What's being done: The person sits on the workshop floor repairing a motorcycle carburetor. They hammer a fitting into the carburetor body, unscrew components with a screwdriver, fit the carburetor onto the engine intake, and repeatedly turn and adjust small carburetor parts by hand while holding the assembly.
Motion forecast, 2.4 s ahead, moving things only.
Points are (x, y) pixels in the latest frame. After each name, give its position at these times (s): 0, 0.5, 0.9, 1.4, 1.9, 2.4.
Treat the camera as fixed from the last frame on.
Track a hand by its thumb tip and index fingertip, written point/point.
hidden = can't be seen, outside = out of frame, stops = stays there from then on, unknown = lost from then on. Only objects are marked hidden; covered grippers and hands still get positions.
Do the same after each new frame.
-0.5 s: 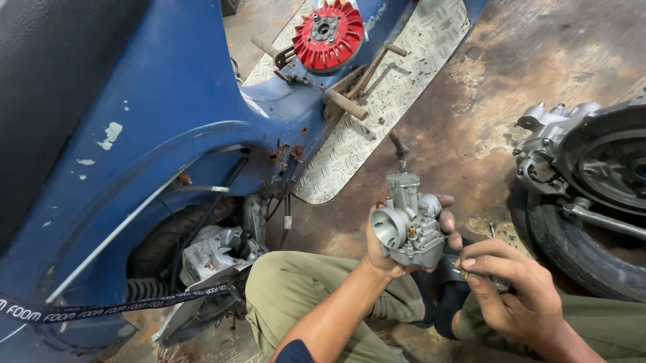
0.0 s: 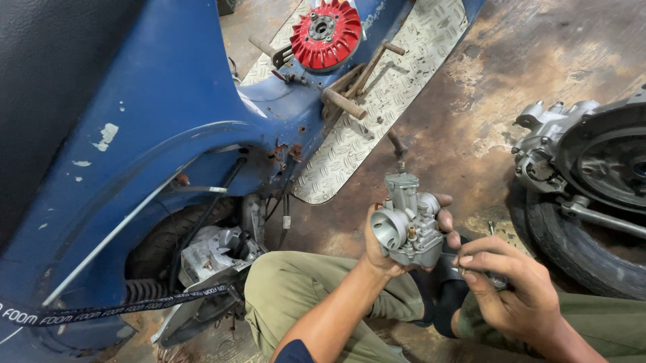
silver metal carburetor: (409, 227) (414, 217) (420, 219) (429, 200) stops
screwdriver with metal-capped yellow handle: (497, 280) (515, 258) (514, 253) (515, 248) (501, 242) (498, 241)
small brass carburetor screw: (460, 269) (477, 235) (480, 234) (479, 225) (465, 218) (464, 218)
left hand: (382, 200)/(448, 195) (390, 203)/(436, 186) (401, 208)/(431, 193) (422, 211)/(417, 186) (442, 206)/(417, 190) (429, 208)/(413, 190)
right hand: (463, 275)/(471, 264) (484, 252)/(488, 239) (484, 245)/(489, 229) (484, 238)/(491, 224) (471, 226)/(472, 218) (472, 232)/(475, 218)

